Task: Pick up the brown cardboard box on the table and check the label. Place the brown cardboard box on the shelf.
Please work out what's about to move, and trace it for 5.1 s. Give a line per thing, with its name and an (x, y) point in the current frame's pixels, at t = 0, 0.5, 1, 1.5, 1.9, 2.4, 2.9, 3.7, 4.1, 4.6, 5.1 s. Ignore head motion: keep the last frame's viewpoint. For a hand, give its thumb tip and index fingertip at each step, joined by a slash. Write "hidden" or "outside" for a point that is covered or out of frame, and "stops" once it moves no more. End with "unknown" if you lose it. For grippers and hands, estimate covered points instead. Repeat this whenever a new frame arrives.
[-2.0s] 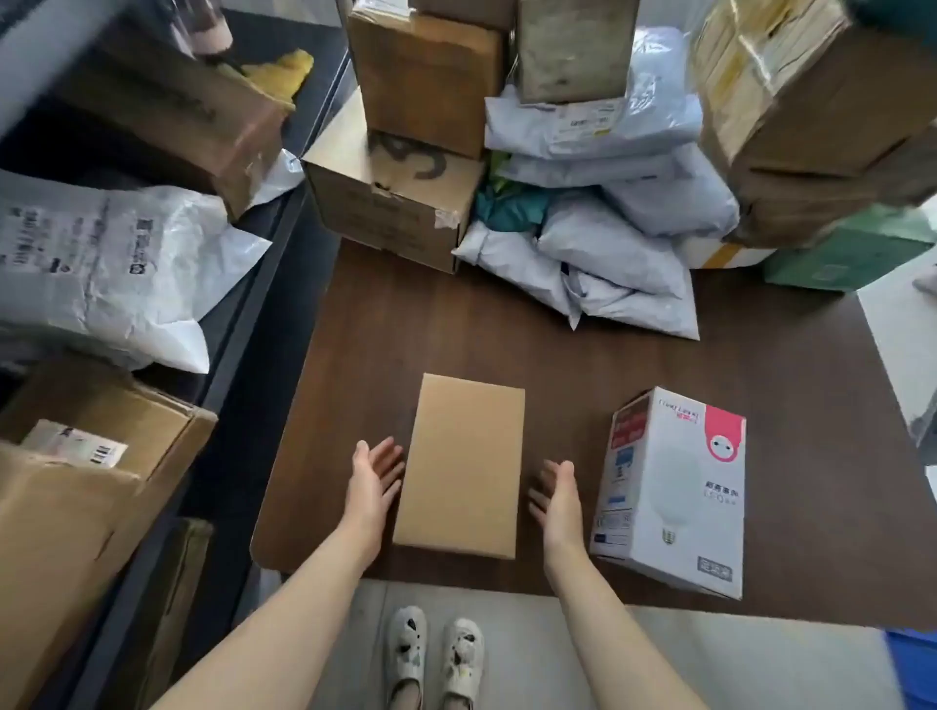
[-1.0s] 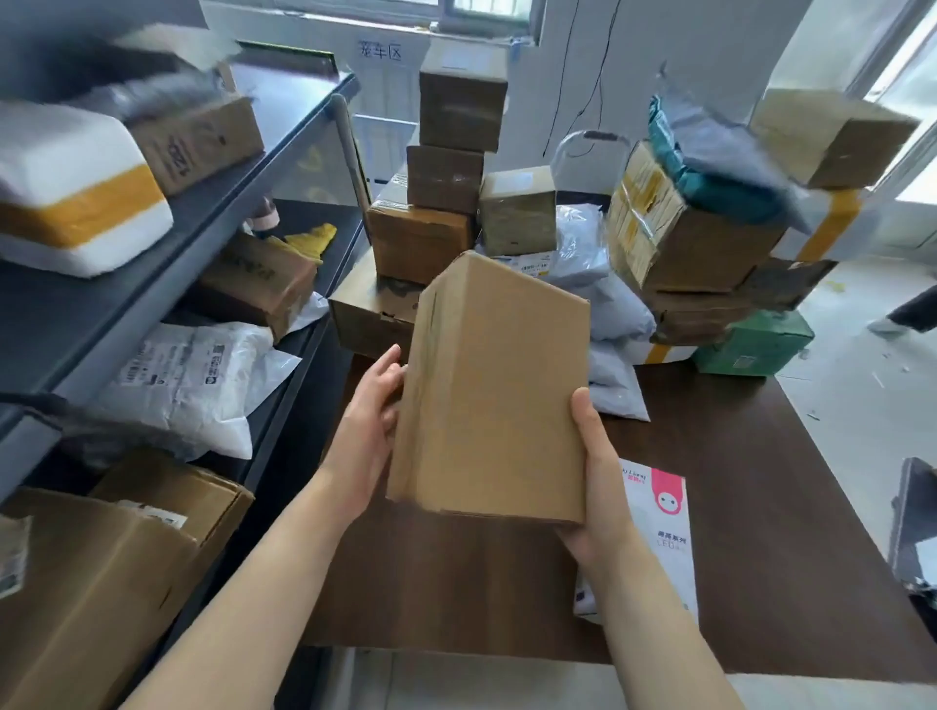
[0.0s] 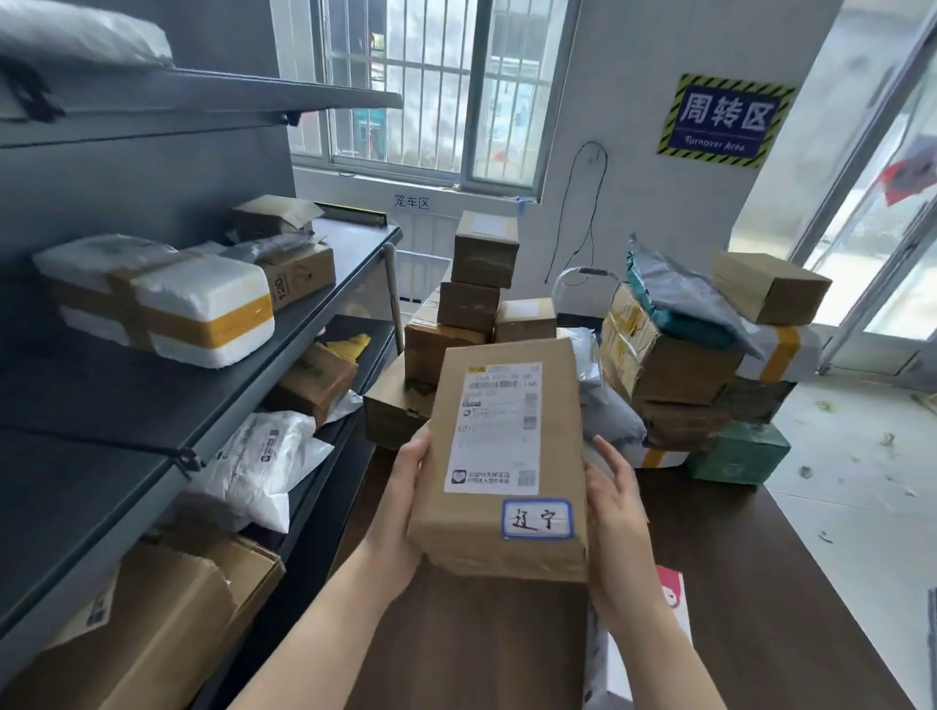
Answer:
brown cardboard box: (501, 455) (491, 314) (687, 292) hidden hidden hidden hidden hidden hidden hidden hidden
left hand: (425, 433)/(465, 427) (419, 307)/(421, 274) (468, 301)/(447, 163) unknown
right hand: (583, 463)/(581, 433) (560, 321)/(530, 316) (826, 310)/(679, 235) unknown

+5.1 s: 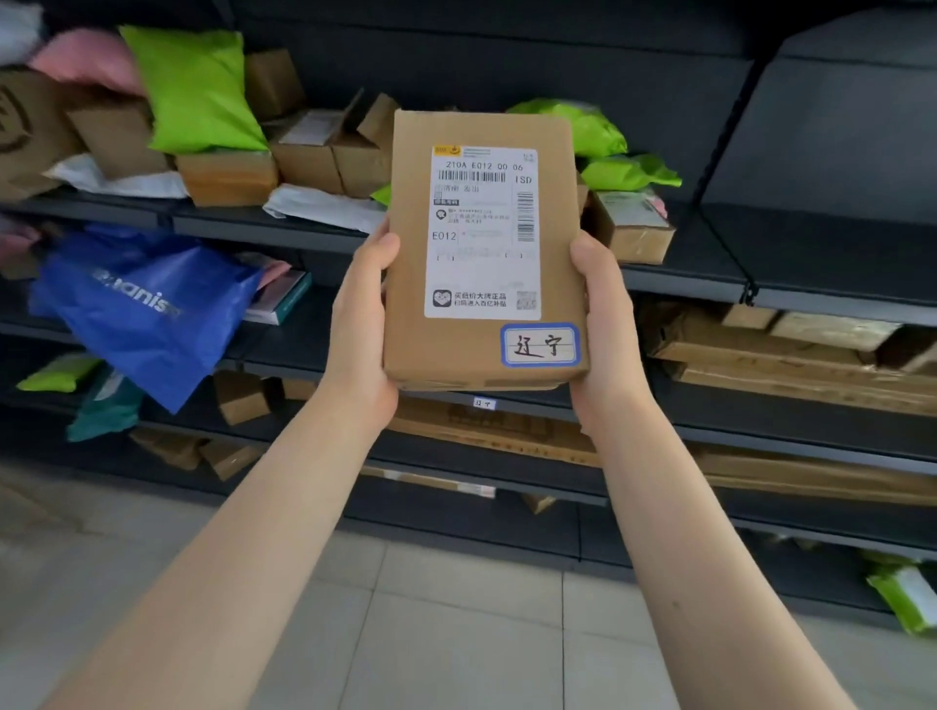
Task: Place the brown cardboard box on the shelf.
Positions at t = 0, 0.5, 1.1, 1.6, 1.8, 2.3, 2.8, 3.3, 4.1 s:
brown cardboard box: (485, 249) (487, 280) (444, 362) (343, 319) (351, 318) (352, 307) (331, 279) (331, 279) hidden
left hand: (394, 241)/(411, 223) (361, 259)/(394, 225) (377, 350)/(392, 326) (317, 320)/(332, 319) (337, 315)/(351, 327) (348, 288)/(358, 303) (299, 273)/(312, 262) (261, 280)/(305, 254) outside
right hand: (571, 246)/(552, 239) (604, 266)/(571, 250) (515, 348)/(509, 339) (388, 322)/(399, 335) (385, 311)/(404, 333) (380, 293)/(397, 300) (432, 286)/(432, 286) (456, 341)/(438, 310) outside

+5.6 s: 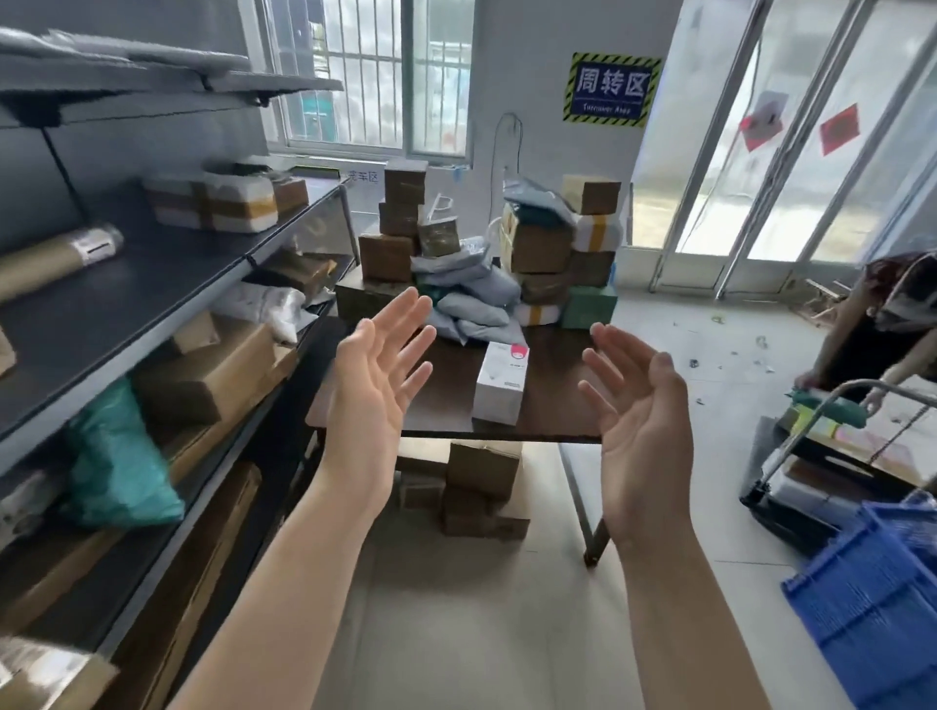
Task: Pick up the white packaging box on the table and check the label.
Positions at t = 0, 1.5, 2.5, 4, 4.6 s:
white and pink LED bulb box: (501, 382) (501, 382) (532, 202) (512, 197) (495, 135)
left hand: (365, 324)/(418, 291) (484, 355)/(487, 366) (510, 189)/(518, 195) (501, 191)/(501, 188) (474, 137)/(473, 118)
right hand: (660, 355)/(608, 325) (538, 351)/(528, 360) (560, 199)/(553, 201) (540, 195)/(538, 187) (519, 141)/(523, 128)

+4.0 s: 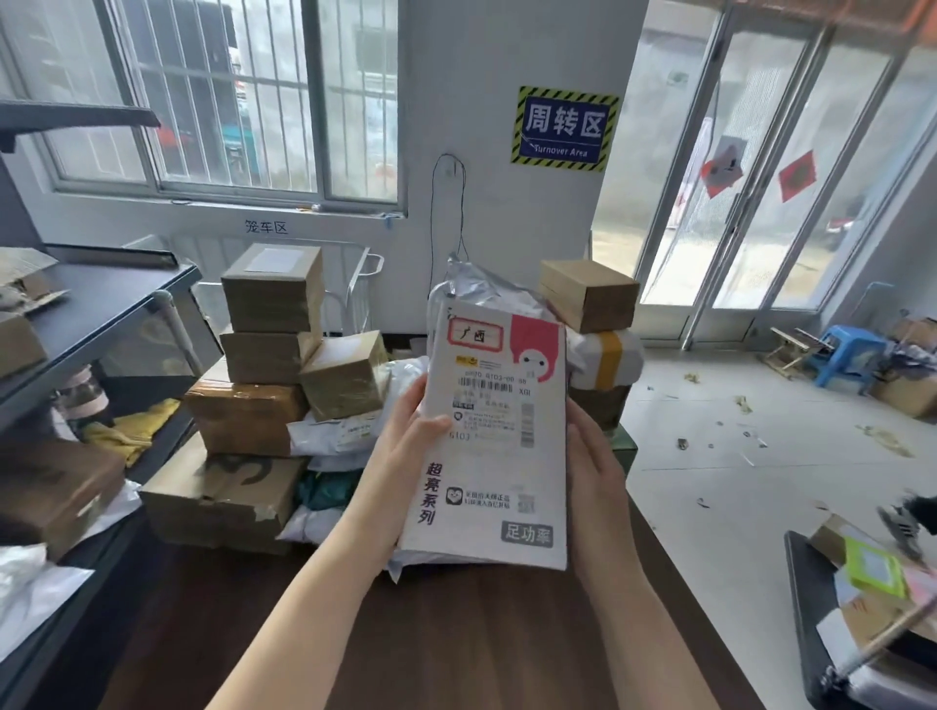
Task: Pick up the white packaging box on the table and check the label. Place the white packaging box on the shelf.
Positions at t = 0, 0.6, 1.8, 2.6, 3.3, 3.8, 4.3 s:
white and pink LED bulb box: (490, 435) (436, 313) hidden hidden hidden hidden hidden
left hand: (460, 428)/(455, 380) (367, 311)/(362, 248) unknown
right hand: (561, 415)/(549, 387) (510, 311)/(513, 263) unknown

